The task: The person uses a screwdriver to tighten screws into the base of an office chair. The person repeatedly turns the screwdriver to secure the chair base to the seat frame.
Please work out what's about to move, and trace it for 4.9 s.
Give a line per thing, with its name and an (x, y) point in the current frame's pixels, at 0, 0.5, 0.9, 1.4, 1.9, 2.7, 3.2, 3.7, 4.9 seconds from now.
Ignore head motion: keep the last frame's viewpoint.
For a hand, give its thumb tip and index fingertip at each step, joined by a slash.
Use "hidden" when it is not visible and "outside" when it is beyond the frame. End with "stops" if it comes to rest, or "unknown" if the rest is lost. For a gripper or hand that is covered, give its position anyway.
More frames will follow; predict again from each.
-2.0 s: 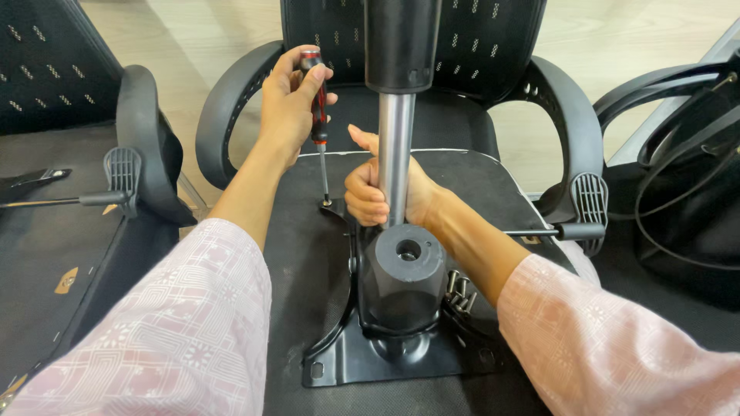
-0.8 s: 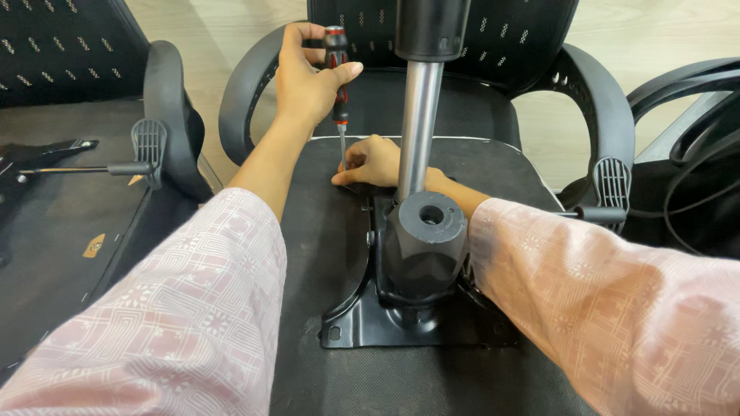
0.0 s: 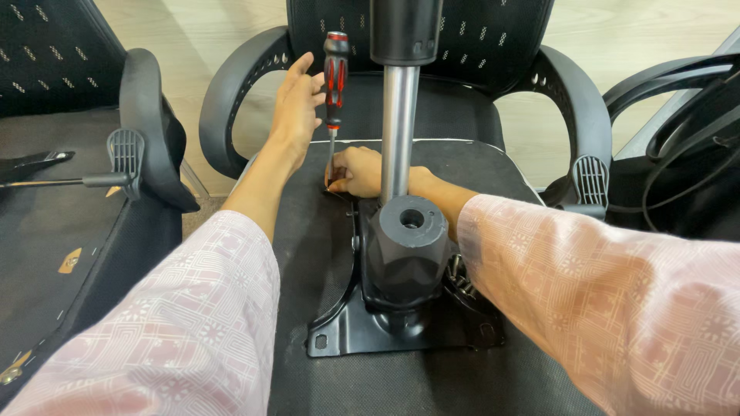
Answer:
red and black screwdriver: (334, 110) (318, 113) (311, 107) (314, 106) (319, 109) (325, 113) (329, 111) (315, 112) (334, 115)
left hand: (319, 78)/(314, 52) (317, 80)/(309, 63) (304, 77)/(296, 62) (311, 76)/(299, 56) (328, 82)/(300, 40) (324, 64)/(304, 27) (313, 61)/(319, 33) (325, 72)/(308, 28) (335, 180)/(338, 163)
right hand: (335, 191)/(335, 182) (333, 191)/(340, 183) (332, 186)/(336, 178) (327, 168)/(327, 151) (327, 173)/(328, 163) (331, 105)/(323, 100) (320, 106)/(311, 104) (314, 134)/(312, 117) (332, 111)/(320, 113)

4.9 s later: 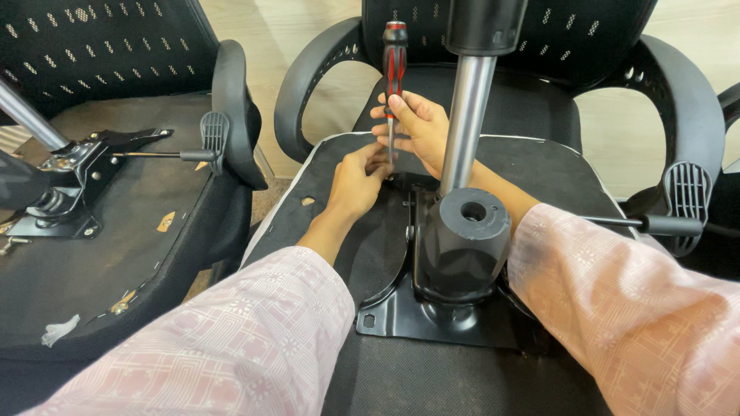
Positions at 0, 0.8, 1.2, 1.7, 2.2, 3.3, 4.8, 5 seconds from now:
red and black screwdriver: (393, 102) (419, 104) (393, 99) (396, 98) (388, 100) (388, 106) (395, 95) (392, 99)
left hand: (388, 167)/(393, 150) (386, 163)/(386, 154) (386, 170)/(385, 150) (392, 173)/(383, 155) (388, 176)/(380, 154) (388, 166)/(389, 155) (388, 147)/(387, 126) (383, 154)/(387, 141)
right hand: (392, 98)/(380, 100) (397, 85)/(410, 88) (393, 94)/(389, 81) (393, 90)/(397, 80) (390, 96)/(392, 76) (394, 90)/(379, 88) (402, 70)/(387, 74) (400, 84)/(399, 73)

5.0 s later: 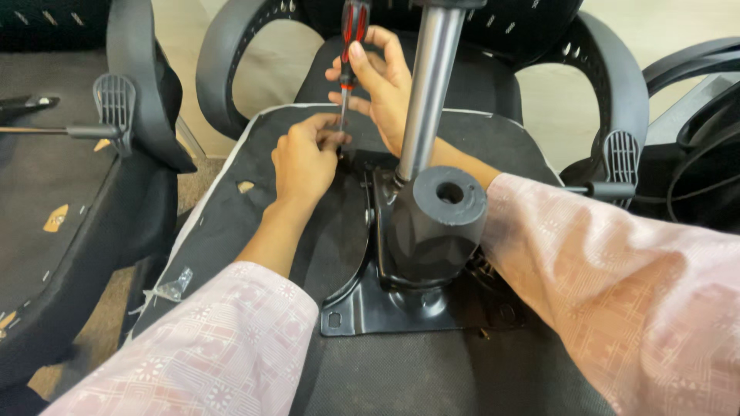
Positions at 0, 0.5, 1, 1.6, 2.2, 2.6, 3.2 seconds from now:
left hand: (338, 134)/(343, 118) (343, 131)/(347, 123) (342, 130)/(343, 120) (328, 122)/(335, 110) (340, 139)/(340, 120) (338, 143)/(334, 127) (343, 151)/(339, 118)
right hand: (357, 51)/(354, 38) (367, 52)/(340, 46) (359, 50)/(346, 48) (344, 63)/(336, 34) (350, 54)/(327, 39) (334, 36)/(306, 38) (358, 39)/(345, 44)

